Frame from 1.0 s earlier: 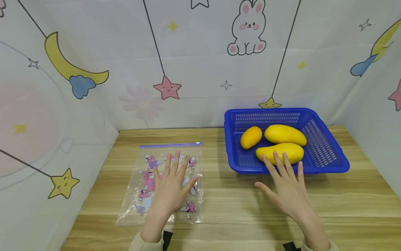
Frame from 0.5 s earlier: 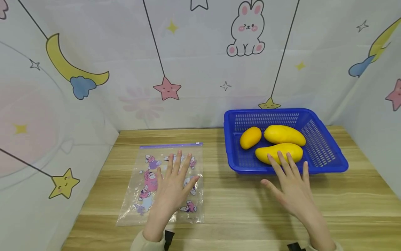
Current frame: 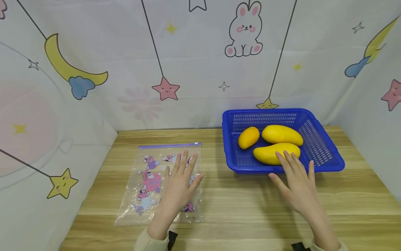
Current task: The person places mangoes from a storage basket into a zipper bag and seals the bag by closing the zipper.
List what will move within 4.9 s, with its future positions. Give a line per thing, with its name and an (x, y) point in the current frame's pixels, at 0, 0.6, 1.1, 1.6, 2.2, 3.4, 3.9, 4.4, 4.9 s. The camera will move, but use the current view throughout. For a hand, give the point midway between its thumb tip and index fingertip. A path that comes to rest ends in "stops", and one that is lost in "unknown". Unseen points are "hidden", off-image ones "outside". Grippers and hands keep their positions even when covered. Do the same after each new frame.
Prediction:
left hand: (196, 163) (205, 161) (213, 158) (217, 157) (226, 158) (232, 159) stops
right hand: (268, 162) (278, 158) (286, 156) (291, 156) (299, 153) (318, 153) (323, 152) stops

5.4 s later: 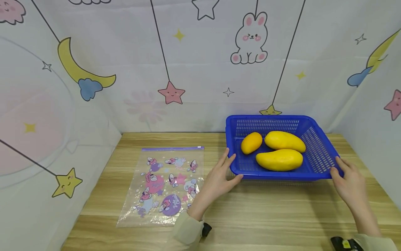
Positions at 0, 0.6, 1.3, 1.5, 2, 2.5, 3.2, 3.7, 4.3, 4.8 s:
blue plastic basket: (283, 148) (283, 148) (284, 150) (284, 151) (285, 152) (285, 154) (286, 156) (286, 158) (287, 160) (287, 162)
left hand: (235, 163) (235, 163) (235, 166) (235, 167) (235, 170) (235, 172) (235, 175) (236, 177) (235, 180) (235, 183)
right hand: (329, 160) (330, 161) (332, 163) (333, 164) (334, 165) (336, 169) (338, 170) (340, 172) (340, 175) (344, 177)

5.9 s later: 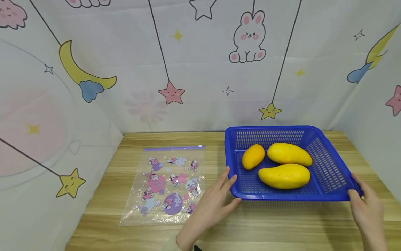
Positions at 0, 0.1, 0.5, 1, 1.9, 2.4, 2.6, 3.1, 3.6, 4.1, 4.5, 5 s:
left hand: (234, 186) (234, 186) (234, 185) (231, 183) (216, 183) (203, 178) (199, 176) (189, 175) (184, 174) (182, 176) unknown

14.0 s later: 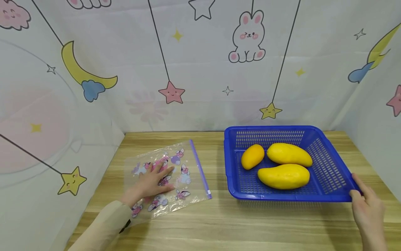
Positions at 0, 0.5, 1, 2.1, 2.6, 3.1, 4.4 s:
left hand: (171, 175) (170, 176) (170, 176) (168, 177) (168, 177) (171, 175) (192, 176)

